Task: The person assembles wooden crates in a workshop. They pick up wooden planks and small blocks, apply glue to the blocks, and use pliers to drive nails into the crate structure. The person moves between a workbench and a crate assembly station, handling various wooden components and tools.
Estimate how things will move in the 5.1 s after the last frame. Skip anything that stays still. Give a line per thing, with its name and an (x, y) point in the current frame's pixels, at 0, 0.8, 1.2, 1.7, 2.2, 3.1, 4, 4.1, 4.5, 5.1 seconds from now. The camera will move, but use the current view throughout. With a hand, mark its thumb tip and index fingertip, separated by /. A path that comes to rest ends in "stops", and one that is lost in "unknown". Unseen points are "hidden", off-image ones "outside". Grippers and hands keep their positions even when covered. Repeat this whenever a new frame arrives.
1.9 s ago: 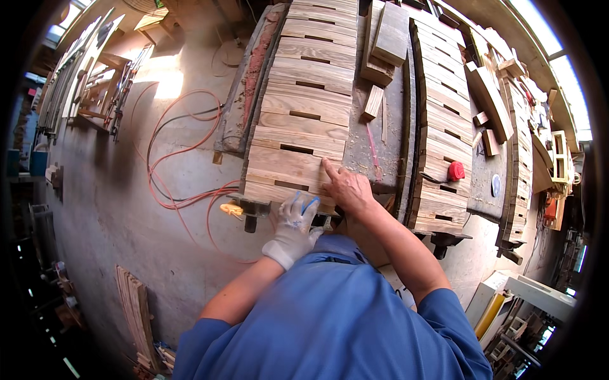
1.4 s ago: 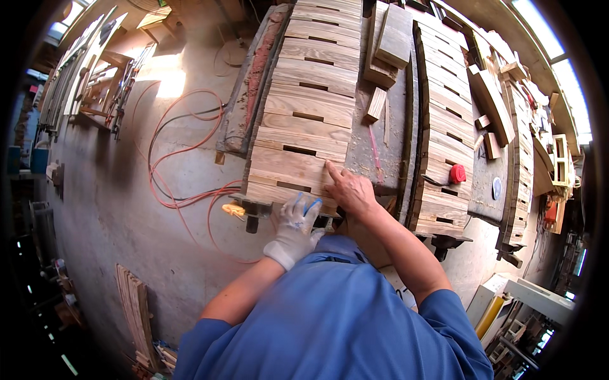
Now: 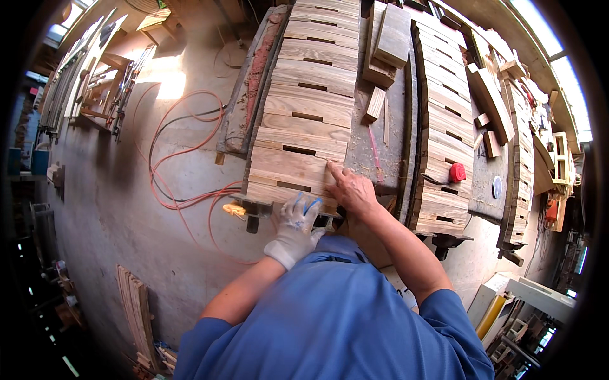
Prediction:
right hand: (330, 189)/(332, 163) (329, 190)/(334, 163) (329, 189)/(333, 163) (330, 191)/(337, 163) (329, 191)/(337, 166) (330, 190)/(335, 165) (331, 189)/(339, 164) (330, 189)/(339, 164) (330, 192)/(339, 167) (335, 194)/(341, 174)

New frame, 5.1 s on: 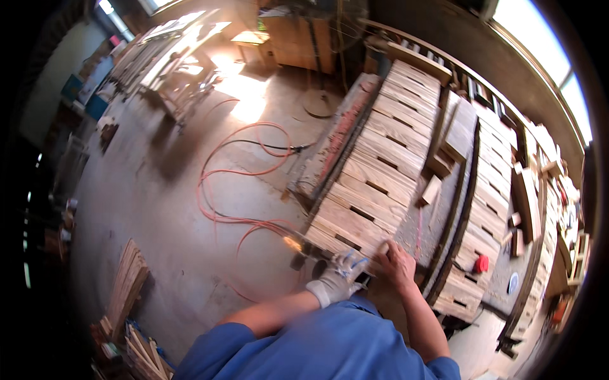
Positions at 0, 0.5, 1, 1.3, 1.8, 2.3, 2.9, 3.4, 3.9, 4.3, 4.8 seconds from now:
yellow air blow gun with orange hose: (292, 244) (292, 244) (292, 244) (292, 244) (292, 244) (292, 244) (294, 241) (280, 273) (351, 304) (422, 333) (431, 316)
left hand: (359, 285)/(365, 260) (363, 280)/(372, 257) (326, 286)/(320, 271) (294, 326)/(294, 327) (279, 303)/(277, 301) (299, 245)/(302, 230) (289, 237)/(296, 230) (280, 275)/(277, 261) (348, 303)/(357, 290) (361, 317)/(373, 300) (339, 315)/(347, 304)
right hand: (380, 256)/(389, 242) (366, 251)/(372, 252) (347, 260)/(356, 256) (348, 255)/(353, 253) (344, 255)/(355, 253) (348, 254)/(361, 255) (344, 254)/(357, 252) (346, 257)/(357, 256) (326, 305)/(337, 292) (402, 321)/(400, 321) (409, 308)/(409, 314)

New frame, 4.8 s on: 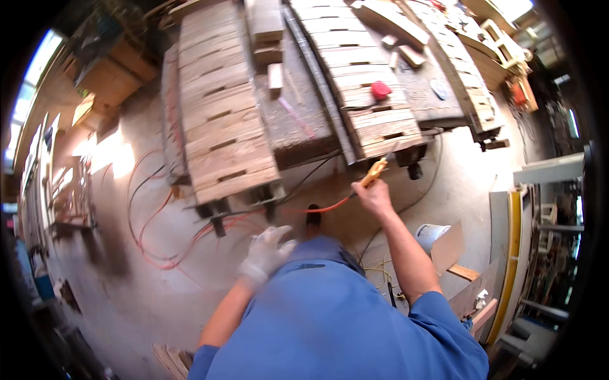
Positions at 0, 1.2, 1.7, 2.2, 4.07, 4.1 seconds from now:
left hand: (294, 243)/(290, 228) (253, 306)/(252, 306) (240, 307)/(241, 308) (209, 266)/(211, 266) (285, 270)/(294, 266) (286, 273)/(295, 269)
right hand: (355, 184)/(362, 189) (344, 243)/(348, 245) (334, 244)/(338, 247) (318, 279)/(321, 283) (278, 320)/(274, 321) (276, 321)/(271, 322)

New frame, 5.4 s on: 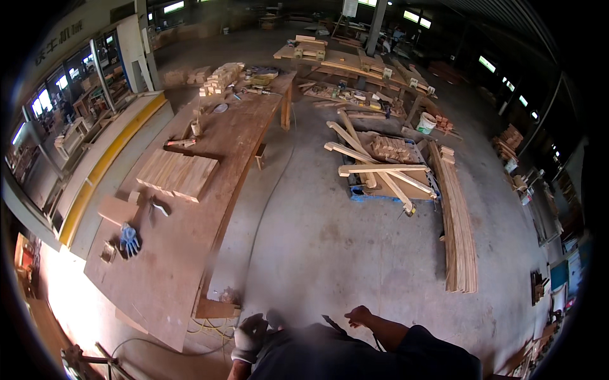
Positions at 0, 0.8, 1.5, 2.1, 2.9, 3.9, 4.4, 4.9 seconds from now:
left hand: (266, 323)/(261, 317) (249, 262)/(246, 260) (252, 227)/(250, 226) (253, 216)/(252, 214) (251, 224)/(248, 225) (232, 214)/(230, 215) (205, 217)/(197, 221) (208, 215)/(195, 216)
right hand: (343, 316)/(348, 323) (323, 261)/(328, 270) (319, 239)/(324, 247) (318, 255)/(321, 262) (321, 234)/(324, 243) (284, 204)/(289, 207) (230, 179)/(233, 175) (207, 179)/(206, 170)

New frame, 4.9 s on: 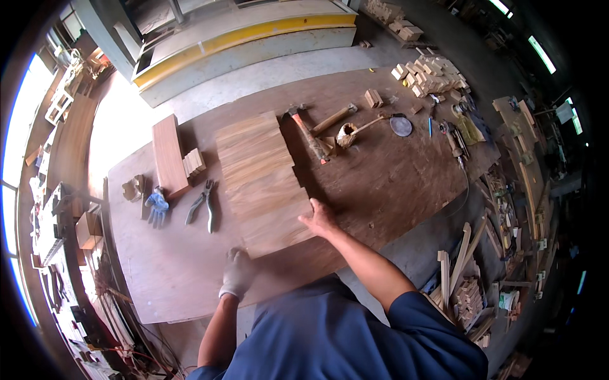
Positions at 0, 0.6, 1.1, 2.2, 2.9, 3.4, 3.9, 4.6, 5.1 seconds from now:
small crusty glue pot: (346, 136) (346, 136) (347, 135) (291, 228) stops
wooden glue brush: (366, 125) (366, 125) (366, 126) (308, 226) (297, 238) (271, 248) (272, 252) (279, 251) (276, 246)
left hand: (257, 269)/(244, 254) (267, 265)/(252, 257) (263, 264)/(249, 260) (286, 252)/(265, 229) (310, 234)/(294, 213) stops
right hand: (299, 218)/(312, 198) (319, 192)/(324, 186) (335, 143)/(347, 136) (296, 239)/(302, 213) (317, 229)/(316, 229) (310, 241)/(310, 235) (309, 240)/(308, 235) (309, 239)/(311, 236) (309, 235)/(310, 231)

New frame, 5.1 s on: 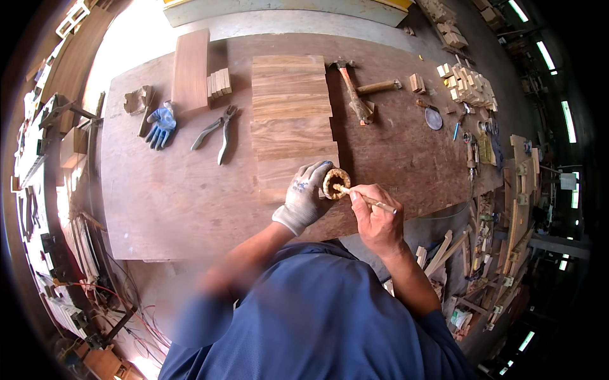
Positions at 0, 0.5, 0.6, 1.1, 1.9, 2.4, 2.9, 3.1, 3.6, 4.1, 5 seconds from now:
small crusty glue pot: (336, 184) (335, 183) (333, 185) (355, 190) (397, 116) stops
wooden glue brush: (366, 199) (368, 199) (375, 197) (396, 208) (420, 117) (420, 122) stops
claw hammer with orange handle: (352, 91) (352, 91) (352, 91) (352, 91) (352, 91) (345, 88) (337, 79) stops
small bunch of wooden blocks: (361, 108) (361, 108) (361, 108) (361, 108) (361, 108) (361, 108) (358, 109) (364, 119) (362, 130) (356, 157) (360, 167)
left hand: (336, 193)/(331, 165) (335, 194)/(329, 166) (334, 197)/(327, 166) (343, 204)/(347, 174) (292, 181)/(282, 153) unknown
right hand: (355, 194)/(357, 191) (350, 194)/(351, 193) (353, 193)/(353, 189) (341, 207)/(359, 176) (389, 116)/(400, 119) (343, 123)/(344, 124) (354, 119)/(364, 110) (358, 126)/(360, 124) (367, 134)/(353, 130) (347, 162)/(361, 169) (353, 175)/(365, 172)

